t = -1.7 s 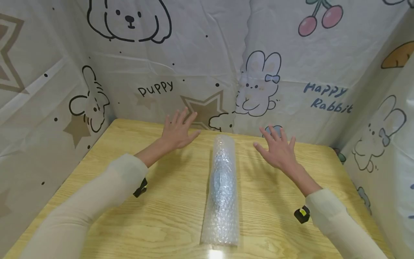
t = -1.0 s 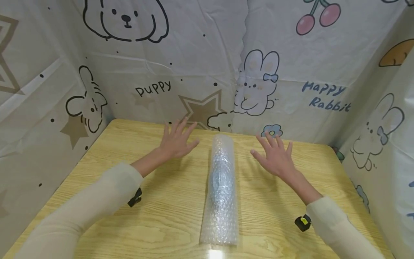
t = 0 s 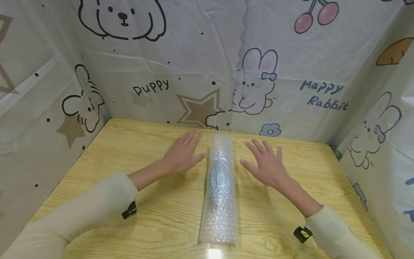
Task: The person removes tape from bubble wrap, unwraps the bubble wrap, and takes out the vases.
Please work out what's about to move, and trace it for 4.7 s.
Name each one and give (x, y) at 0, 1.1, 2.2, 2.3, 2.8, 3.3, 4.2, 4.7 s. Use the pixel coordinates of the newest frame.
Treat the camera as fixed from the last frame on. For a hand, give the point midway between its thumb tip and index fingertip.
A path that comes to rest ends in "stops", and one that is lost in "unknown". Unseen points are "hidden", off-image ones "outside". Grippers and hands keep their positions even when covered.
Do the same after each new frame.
left hand: (199, 143) (209, 163) (215, 175) (215, 176) (216, 177) stops
right hand: (238, 151) (229, 167) (218, 183) (218, 184) (217, 185) (220, 183) stops

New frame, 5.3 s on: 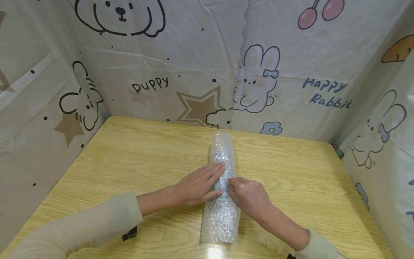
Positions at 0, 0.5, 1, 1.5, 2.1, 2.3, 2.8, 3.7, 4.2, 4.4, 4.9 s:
right hand: (225, 181) (233, 180) (234, 178) (222, 165) (220, 156) (218, 159) (219, 160) (219, 161) (220, 161) (220, 162) (218, 159)

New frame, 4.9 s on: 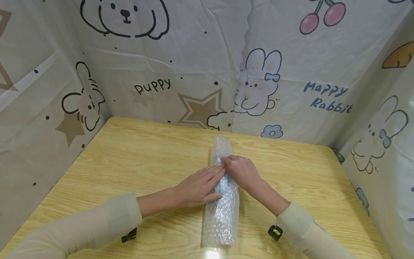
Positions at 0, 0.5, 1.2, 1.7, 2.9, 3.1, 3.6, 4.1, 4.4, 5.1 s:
clear bubble wrap sheet: (222, 191) (222, 191) (222, 191) (224, 191) (234, 193) stops
right hand: (219, 161) (219, 160) (224, 156) (229, 156) (247, 165) (248, 166) (250, 169) (251, 171) (252, 167) (229, 169)

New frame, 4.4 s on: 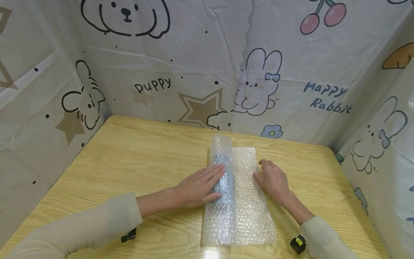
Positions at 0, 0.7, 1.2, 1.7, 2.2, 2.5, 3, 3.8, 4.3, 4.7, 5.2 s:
clear bubble wrap sheet: (235, 193) (235, 193) (234, 193) (233, 193) (230, 193) (229, 193) (230, 193) (230, 193) stops
light blue ceramic vase: (223, 181) (223, 181) (222, 181) (221, 181) (216, 181) (214, 181) (216, 181) (215, 181) (210, 180) stops
right hand: (252, 167) (229, 168) (221, 177) (219, 177) (211, 177) (208, 177) (218, 176) (217, 178) (207, 177) unknown

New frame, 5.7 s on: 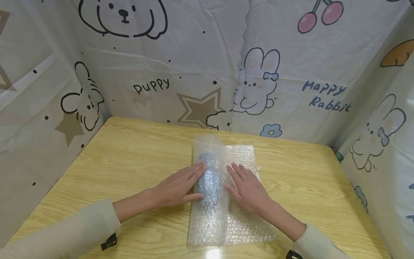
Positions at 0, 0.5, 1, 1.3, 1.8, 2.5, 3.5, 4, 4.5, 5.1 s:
right hand: (222, 174) (227, 179) (227, 185) stops

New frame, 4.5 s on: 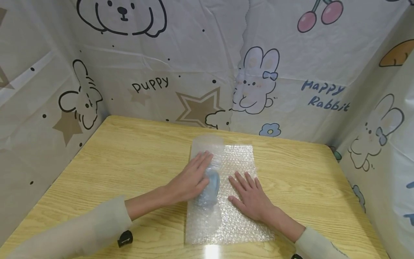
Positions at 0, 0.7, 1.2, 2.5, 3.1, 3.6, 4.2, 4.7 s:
clear bubble wrap sheet: (225, 191) (223, 191) (220, 192) (211, 191) (209, 191) (206, 191) stops
left hand: (205, 163) (192, 161) (181, 162) (161, 167) (154, 169) (149, 161) (150, 158) (167, 160)

